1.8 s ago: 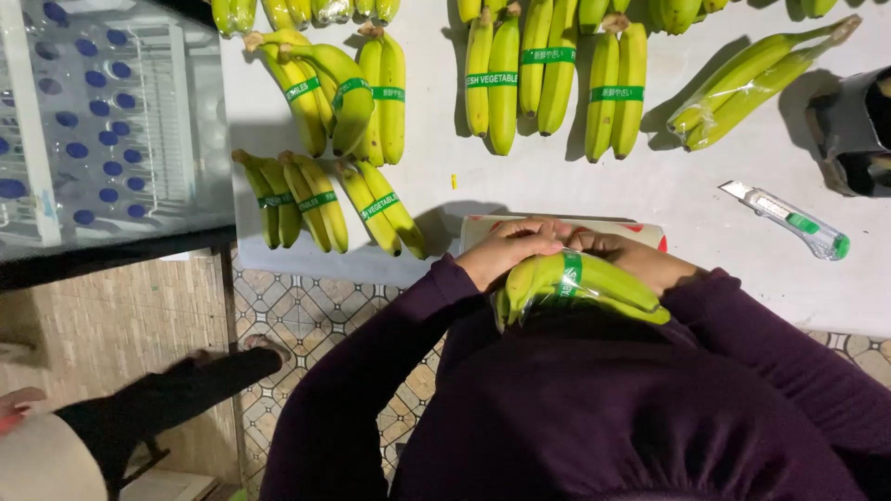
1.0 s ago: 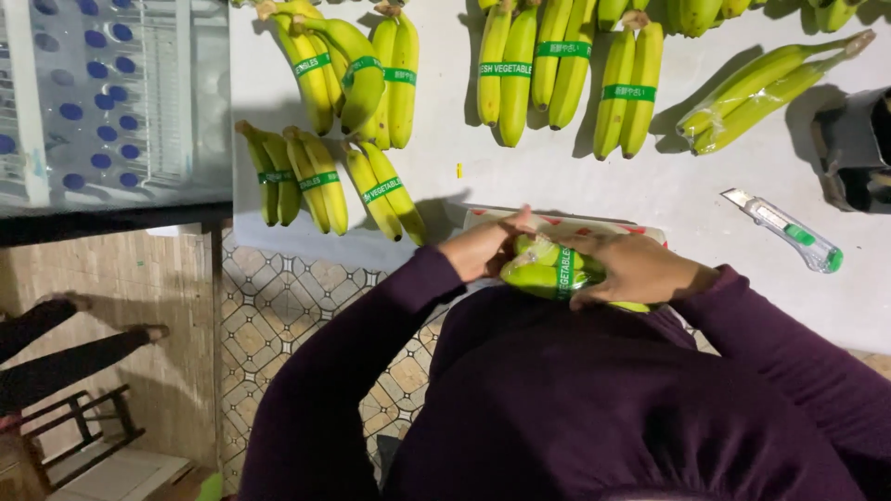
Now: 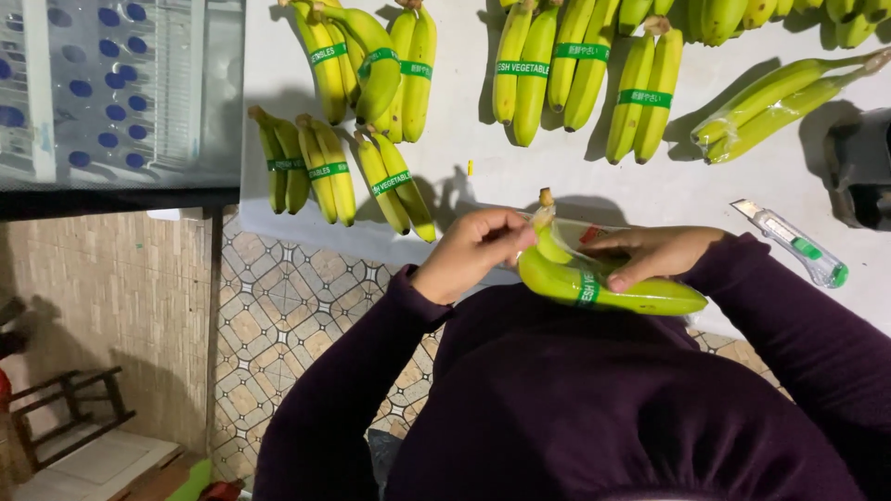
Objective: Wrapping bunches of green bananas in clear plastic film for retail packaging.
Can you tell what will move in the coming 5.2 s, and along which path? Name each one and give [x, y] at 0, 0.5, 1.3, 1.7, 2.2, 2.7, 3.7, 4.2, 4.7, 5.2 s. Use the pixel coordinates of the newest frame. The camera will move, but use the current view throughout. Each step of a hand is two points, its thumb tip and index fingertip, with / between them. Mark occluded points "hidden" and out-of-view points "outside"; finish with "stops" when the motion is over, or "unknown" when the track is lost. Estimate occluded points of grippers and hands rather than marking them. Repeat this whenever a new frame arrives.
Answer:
green banana bunch with green band and clear film: [592, 278] [592, 283] [612, 253] [615, 258] [614, 263] [609, 248] [591, 202] [585, 214] [584, 209] [582, 205]
clear and green utility knife: [791, 242] [791, 242] [791, 242] [791, 242] [791, 242] [740, 255] [648, 279] [721, 271] [688, 262] [683, 251]
left hand: [535, 232]/[531, 245] [544, 182]/[550, 201] [539, 227]/[541, 234] [507, 198]/[509, 204] [583, 258]/[543, 168] [575, 281]/[612, 210] [578, 233]/[582, 182] [572, 241]/[579, 186] [572, 238]/[576, 184] [571, 236]/[572, 182]
right hand: [604, 277]/[585, 252] [607, 290]/[585, 273] [643, 284]/[602, 249] [651, 285]/[591, 262] [633, 295]/[596, 262] [753, 196]/[753, 205] [659, 304]/[644, 272] [732, 298]/[722, 257] [705, 290]/[681, 248] [714, 284]/[700, 258]

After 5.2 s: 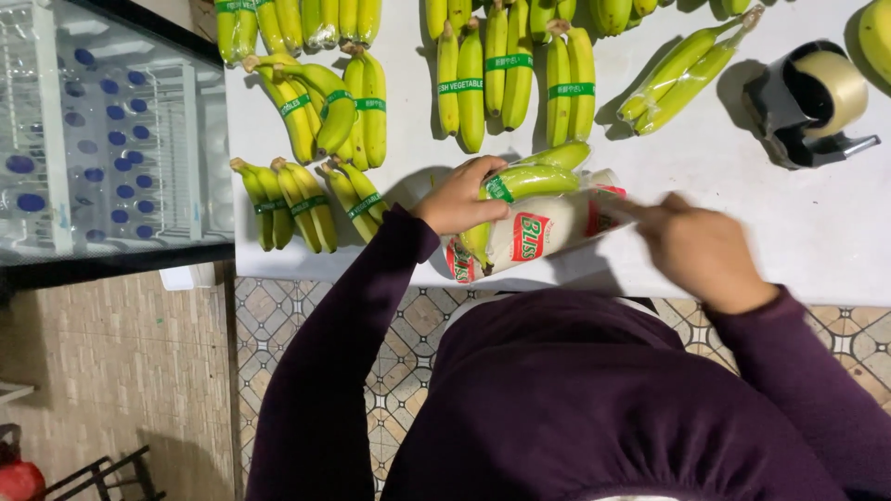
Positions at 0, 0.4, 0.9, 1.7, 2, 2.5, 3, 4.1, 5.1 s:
green banana bunch with green band and clear film: [515, 184] [511, 181] [504, 168] [460, 137] [439, 124] [427, 113] [383, 99] [453, 134] [496, 79]
clear and green utility knife: [615, 209] [602, 208] [593, 238] [542, 259] [542, 277] [518, 245] [491, 296] hidden hidden
left hand: [507, 211]/[506, 167] [504, 207]/[503, 161] [499, 201]/[490, 151] [466, 171]/[453, 128] [442, 153]/[417, 107] [431, 143]/[397, 102] [389, 125]/[373, 93] [444, 174]/[451, 153] [419, 166]/[408, 166]
right hand: [649, 232]/[635, 214] [623, 226]/[591, 203] [599, 226]/[574, 210] [533, 243]/[523, 236] [532, 261]/[529, 260] [504, 226]/[494, 222] [485, 277]/[477, 294] [625, 157]/[620, 154] [552, 71]/[574, 84]

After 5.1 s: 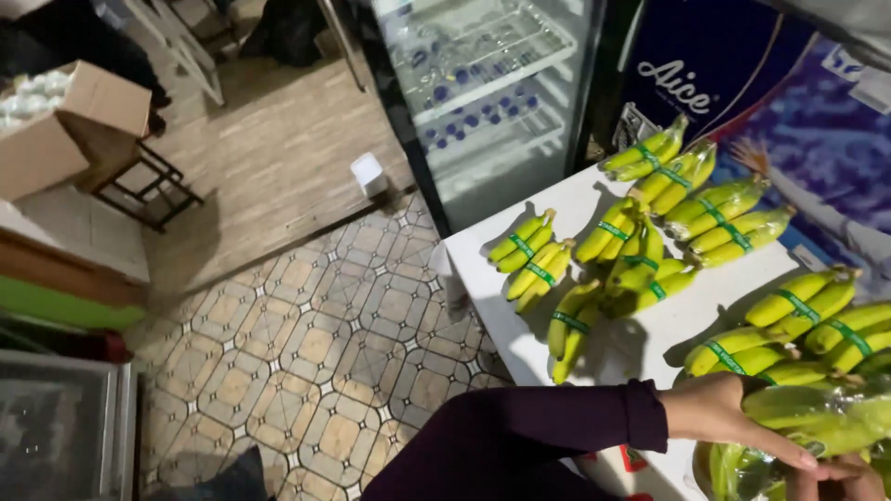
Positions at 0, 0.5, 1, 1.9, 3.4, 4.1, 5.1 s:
green banana bunch with green band and clear film: [807, 424] [772, 437] [780, 466] [803, 481] [819, 491] [760, 500] outside
left hand: [803, 449]/[728, 404] [798, 477]/[788, 430] [769, 492]/[800, 443] outside/[811, 457] outside/[833, 490] outside/[805, 500] outside/[861, 472]
right hand: [805, 448]/[812, 477] [759, 486]/[818, 491] outside outside outside outside/[864, 498] outside

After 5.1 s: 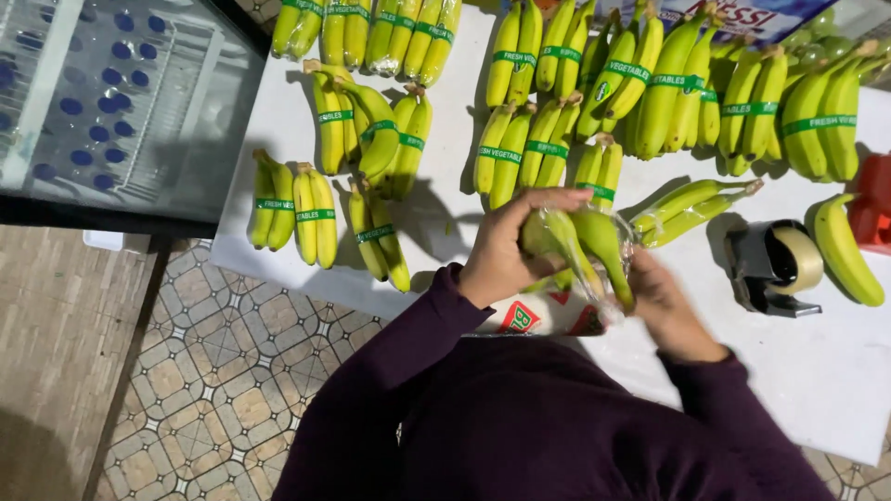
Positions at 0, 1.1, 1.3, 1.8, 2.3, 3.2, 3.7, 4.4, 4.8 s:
green banana bunch with green band and clear film: [578, 248] [547, 289] [551, 286] [554, 298] [562, 311] [600, 322] [600, 327] [606, 328] [615, 306]
left hand: [594, 258]/[583, 204] [561, 240]/[583, 239] [565, 224]/[588, 223] [579, 239]/[589, 249] [601, 266]/[610, 271] [620, 285]/[611, 294] [612, 280]/[612, 281] [618, 282]/[603, 273] [650, 342]/[639, 294]
right hand: [608, 295]/[603, 246] [632, 265]/[622, 235] [604, 268]/[620, 232] [650, 232]/[644, 239] [629, 255]/[650, 267] [687, 236]/[690, 250] [636, 252]/[631, 251] [628, 250]/[615, 241] [643, 238]/[637, 216]

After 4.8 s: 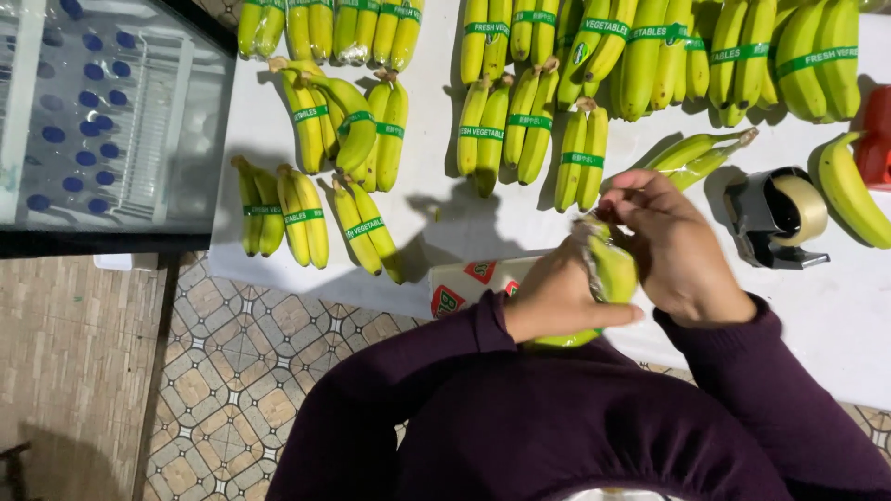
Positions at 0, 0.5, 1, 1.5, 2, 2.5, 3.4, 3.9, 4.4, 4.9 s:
green banana bunch with green band and clear film: [601, 281] [572, 275] [565, 283] [564, 297] [566, 310] [574, 308] [571, 295] stops
left hand: [638, 315]/[625, 267] [600, 330]/[596, 300] [589, 335]/[581, 314] [591, 346]/[580, 314] [601, 358]/[575, 339] [604, 352]/[607, 312] [589, 329]/[583, 274] [589, 323]/[577, 274] [596, 324]/[585, 278] [592, 329]/[583, 300]
right hand: [624, 208]/[616, 186] [609, 279]/[598, 264] [600, 298]/[594, 266] [576, 269]/[596, 258] [576, 279]/[581, 285] [604, 264]/[609, 283] [607, 262]/[611, 255] [602, 288]/[604, 289] [588, 287]/[593, 296] [583, 250]/[585, 259]

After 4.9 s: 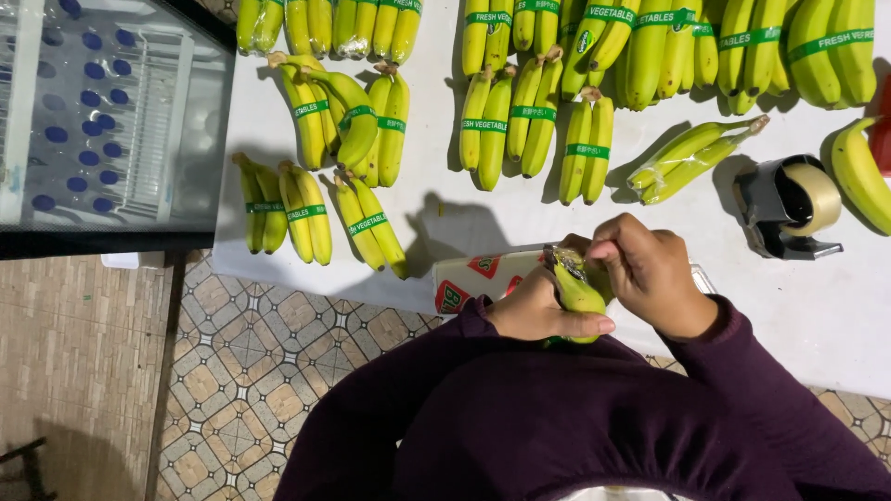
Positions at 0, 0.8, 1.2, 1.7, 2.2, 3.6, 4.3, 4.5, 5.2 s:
green banana bunch with green band and clear film: [579, 292] [595, 299] [597, 300] [600, 298] [559, 252] [533, 247] [527, 247] [536, 252] [597, 238]
black tape dispenser with clear tape: [789, 205] [789, 205] [789, 205] [789, 205] [789, 205] [794, 208] [738, 234] [735, 235] [744, 233]
left hand: [602, 324]/[593, 294] [618, 359]/[606, 301] [597, 360]/[588, 315] [596, 356]/[588, 313] [615, 259]/[604, 212] [532, 223]/[568, 231] [528, 218]/[564, 224] [534, 224]/[578, 238] [579, 241]/[622, 194]
right hand: [592, 244]/[595, 253] [597, 245]/[595, 255] [599, 232]/[593, 248] [655, 207]/[588, 196] [608, 235]/[592, 198] [811, 236]/[802, 248] [800, 275]/[808, 287] [787, 283]/[778, 285] [817, 261]/[809, 269]

